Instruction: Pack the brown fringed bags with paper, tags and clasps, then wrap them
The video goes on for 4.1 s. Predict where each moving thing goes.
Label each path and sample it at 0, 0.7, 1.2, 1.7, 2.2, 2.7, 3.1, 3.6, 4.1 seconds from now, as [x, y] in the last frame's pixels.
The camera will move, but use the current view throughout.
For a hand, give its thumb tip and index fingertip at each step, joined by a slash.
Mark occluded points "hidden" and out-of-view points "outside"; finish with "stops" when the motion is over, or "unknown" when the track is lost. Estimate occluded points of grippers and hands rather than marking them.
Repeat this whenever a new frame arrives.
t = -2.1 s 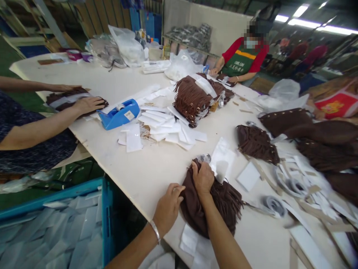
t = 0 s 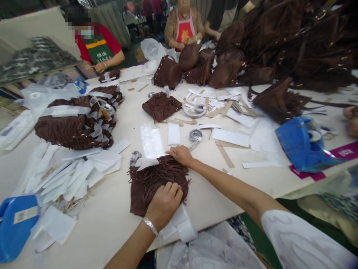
brown fringed bag: [157, 184] [153, 180] [156, 184] [157, 183] [157, 183] [156, 181] [158, 179] [148, 175] [164, 180]
left hand: [177, 196]/[181, 190] [162, 198]/[171, 195] [163, 199]/[160, 182] [162, 196]/[142, 175] [156, 195]/[154, 176] [164, 211]/[158, 185] [155, 206]/[158, 187] [179, 218]/[183, 203] [178, 207]/[177, 200]
right hand: [167, 152]/[173, 153] [172, 159]/[169, 155] [176, 179]/[171, 171] [163, 178]/[163, 168] [157, 181]/[155, 173] [160, 194]/[156, 183] [169, 215]/[159, 188] [163, 176]/[152, 173] [184, 186]/[167, 187]

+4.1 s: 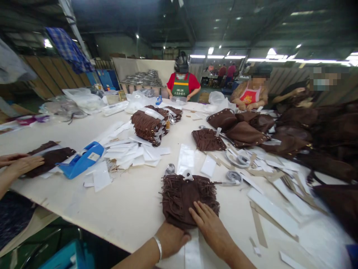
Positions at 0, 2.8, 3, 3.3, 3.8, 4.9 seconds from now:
brown fringed bag: [188, 200] hidden hidden hidden [183, 179] [191, 198]
hang tag with string: hidden hidden [117, 135] [115, 130] [120, 145] [150, 236]

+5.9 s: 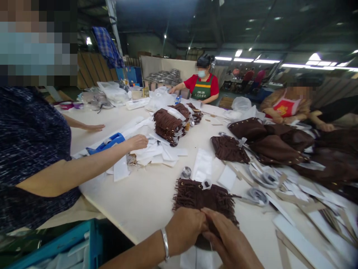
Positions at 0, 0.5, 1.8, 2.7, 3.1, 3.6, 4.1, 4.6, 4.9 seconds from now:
hang tag with string: [204, 243] [191, 230] [173, 212] [173, 207] [172, 206] [172, 207] [171, 188] [172, 194] [172, 198]
plastic-wrapped strap coil with clasp: [186, 173] [186, 173] [188, 175] [165, 172] stops
left hand: [206, 226]/[205, 232] [186, 187]/[186, 192] [184, 179]/[181, 176] [172, 172]/[170, 177] [171, 172]/[170, 178] [170, 171]/[169, 177] [169, 171]/[168, 176] stops
right hand: [210, 231]/[204, 212] [191, 201]/[189, 205] [185, 183]/[183, 184] [180, 176]/[179, 179] [182, 177]/[180, 179] [181, 178]/[178, 180] [176, 177]/[176, 185] [179, 184]/[178, 191] [181, 176]/[179, 179]

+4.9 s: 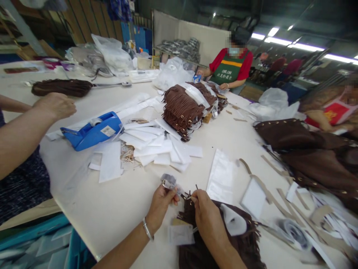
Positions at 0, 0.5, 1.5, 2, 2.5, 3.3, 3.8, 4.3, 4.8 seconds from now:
hang tag with string: [181, 233] [179, 223] [179, 223] [181, 222] [179, 225] [173, 229] [169, 229] [176, 252] [176, 243]
plastic-wrapped strap coil with clasp: [168, 182] [168, 181] [167, 181] [171, 176] [185, 179] [179, 181] [176, 176] stops
left hand: [176, 187]/[176, 189] [176, 186]/[175, 189] [175, 186]/[175, 189] [178, 182]/[177, 187] [182, 198]/[183, 183] [179, 193]/[175, 193] [162, 193]/[164, 198] [173, 237]/[174, 250] [174, 233]/[171, 236]
right hand: [197, 197]/[193, 200] [195, 196]/[191, 199] [194, 195]/[190, 198] [191, 202]/[188, 203] [188, 194]/[187, 197] [183, 206]/[186, 211] [181, 215]/[183, 218] [182, 243]/[175, 248] [178, 228]/[175, 234]

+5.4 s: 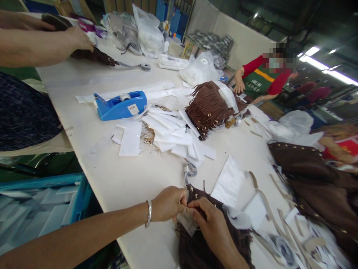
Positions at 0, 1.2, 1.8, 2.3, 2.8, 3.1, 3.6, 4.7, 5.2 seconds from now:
hang tag with string: [187, 220] [184, 211] [185, 209] [186, 209] [187, 209] [184, 209] [192, 201] [189, 203] [188, 201]
left hand: [184, 210]/[184, 209] [186, 184]/[190, 185] [186, 184]/[190, 184] [181, 185]/[184, 182] [185, 190]/[185, 194] [188, 190]/[186, 195] [197, 192]/[194, 193] [193, 192]/[191, 194] [191, 191]/[191, 196]
right hand: [192, 209]/[188, 211] [201, 186]/[198, 188] [199, 186]/[195, 189] [195, 187]/[191, 189] [200, 190]/[193, 185] [193, 194]/[187, 190] [200, 189]/[196, 187] [196, 191]/[193, 192] [198, 192]/[196, 193]

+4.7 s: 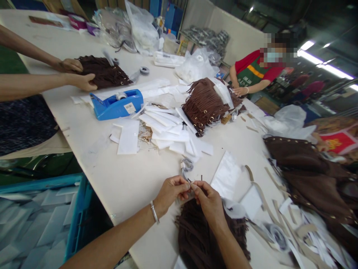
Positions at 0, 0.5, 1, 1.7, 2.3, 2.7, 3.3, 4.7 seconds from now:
hang tag with string: [187, 197] [187, 194] [182, 194] [182, 191] [192, 182] [186, 184] [184, 184] [162, 184]
left hand: [191, 186]/[189, 188] [189, 185]/[189, 189] [186, 185]/[190, 178] [181, 176]/[185, 175] [182, 180]/[186, 176] [187, 185]/[187, 181] [184, 184]/[189, 185] [197, 233]/[209, 210]
right hand: [194, 185]/[191, 187] [196, 186]/[194, 188] [189, 202]/[185, 189] [190, 198]/[185, 187] [200, 187]/[194, 185] [191, 185]/[187, 184] [191, 188]/[186, 186] [226, 245]/[231, 229]

